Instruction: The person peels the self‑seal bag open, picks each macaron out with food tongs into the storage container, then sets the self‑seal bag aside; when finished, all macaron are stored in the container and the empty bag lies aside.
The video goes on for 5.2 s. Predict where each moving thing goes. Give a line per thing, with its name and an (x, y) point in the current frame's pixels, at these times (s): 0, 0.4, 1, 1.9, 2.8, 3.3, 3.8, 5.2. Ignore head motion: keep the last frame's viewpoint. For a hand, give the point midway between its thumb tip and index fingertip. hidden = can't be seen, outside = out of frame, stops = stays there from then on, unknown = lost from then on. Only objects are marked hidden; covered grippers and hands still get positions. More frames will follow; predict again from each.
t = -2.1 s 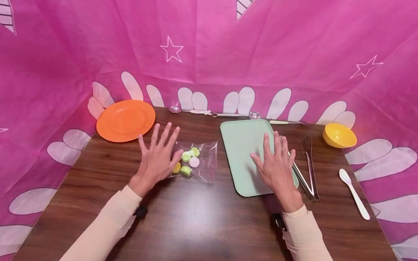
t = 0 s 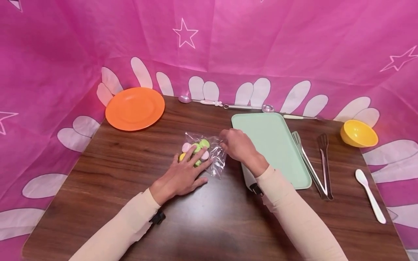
left hand: (214, 171) (214, 171) (214, 167) (207, 165) (210, 166) (210, 167) (210, 169) (216, 155)
right hand: (225, 141) (228, 140) (224, 154) (224, 173) (239, 170) (245, 160) (230, 161) (240, 144)

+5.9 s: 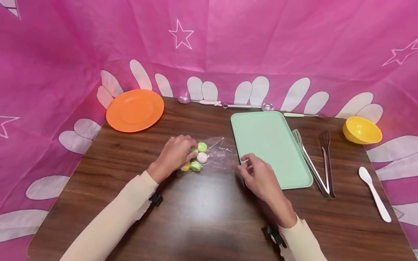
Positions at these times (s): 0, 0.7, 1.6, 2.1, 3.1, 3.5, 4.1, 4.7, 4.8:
metal food tongs: (318, 164) (318, 164) (318, 164) (318, 164) (315, 157) (313, 155) (333, 144) (276, 151) (272, 155)
left hand: (201, 151) (203, 144) (205, 142) (207, 151) (205, 147) stops
right hand: (246, 165) (255, 167) (244, 146) (287, 164) (324, 167) (322, 167) (339, 162) (290, 166) (289, 166)

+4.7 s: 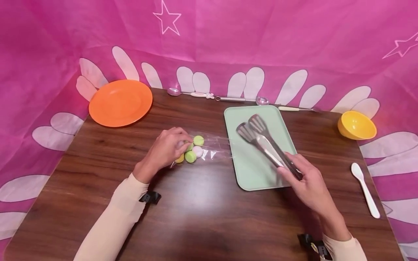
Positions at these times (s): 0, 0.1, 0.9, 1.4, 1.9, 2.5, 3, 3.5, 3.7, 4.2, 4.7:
metal food tongs: (270, 148) (266, 152) (246, 158) (223, 158) (223, 159) (274, 161) (287, 129) (286, 132) (292, 129) (267, 162) (254, 170)
pink macaron: (198, 152) (198, 152) (198, 152) (198, 152) (197, 153) (241, 144) (264, 112) (264, 117) stops
right hand: (284, 165) (283, 165) (265, 165) (243, 163) (245, 167) (293, 172) (305, 140) (303, 142) (308, 141) (289, 171) (276, 177)

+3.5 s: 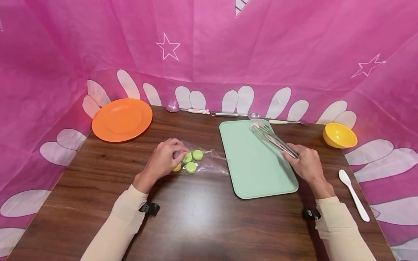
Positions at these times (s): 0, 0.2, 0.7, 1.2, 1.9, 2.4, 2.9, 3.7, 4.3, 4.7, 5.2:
metal food tongs: (276, 141) (281, 138) (259, 167) (248, 175) (223, 158) (221, 158) (233, 164) (260, 137) (264, 137) (249, 157) (256, 164)
green macaron: (198, 154) (198, 154) (198, 154) (198, 154) (198, 154) (195, 152) (204, 155) (239, 125) stops
right hand: (292, 150) (295, 149) (279, 176) (268, 181) (240, 165) (236, 166) (249, 171) (277, 145) (279, 146) (268, 164) (274, 172)

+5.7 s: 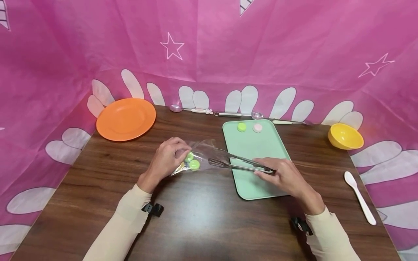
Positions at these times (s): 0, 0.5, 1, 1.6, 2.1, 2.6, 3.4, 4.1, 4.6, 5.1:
metal food tongs: (242, 162) (255, 155) (254, 158) (246, 162) (240, 162) (237, 165) (226, 164) (222, 166) (257, 161) (278, 146)
green macaron: (194, 165) (194, 165) (194, 165) (194, 165) (194, 165) (194, 165) (194, 165) (194, 162) (224, 152) (254, 132)
right hand: (260, 170) (271, 163) (274, 166) (263, 167) (259, 168) (257, 171) (244, 168) (238, 172) (275, 170) (295, 155)

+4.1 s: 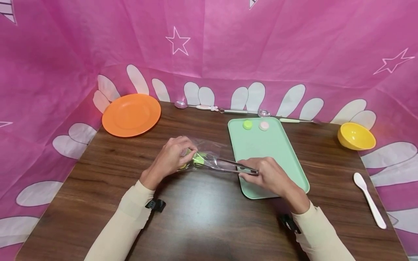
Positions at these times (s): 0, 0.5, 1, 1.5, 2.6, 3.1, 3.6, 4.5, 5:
metal food tongs: (227, 165) (263, 161) (285, 145) (285, 145) (224, 160) (220, 160) (252, 162) (296, 152) (275, 158)
green macaron: (199, 160) (229, 151) (260, 131) (258, 133) stops
green macaron: (194, 155) (194, 155) (194, 155) (194, 155) (194, 155) (195, 155) (218, 152) (270, 134) (270, 135)
right hand: (244, 171) (282, 170) (302, 155) (301, 155) (241, 166) (236, 165) (271, 170) (314, 162) (296, 171)

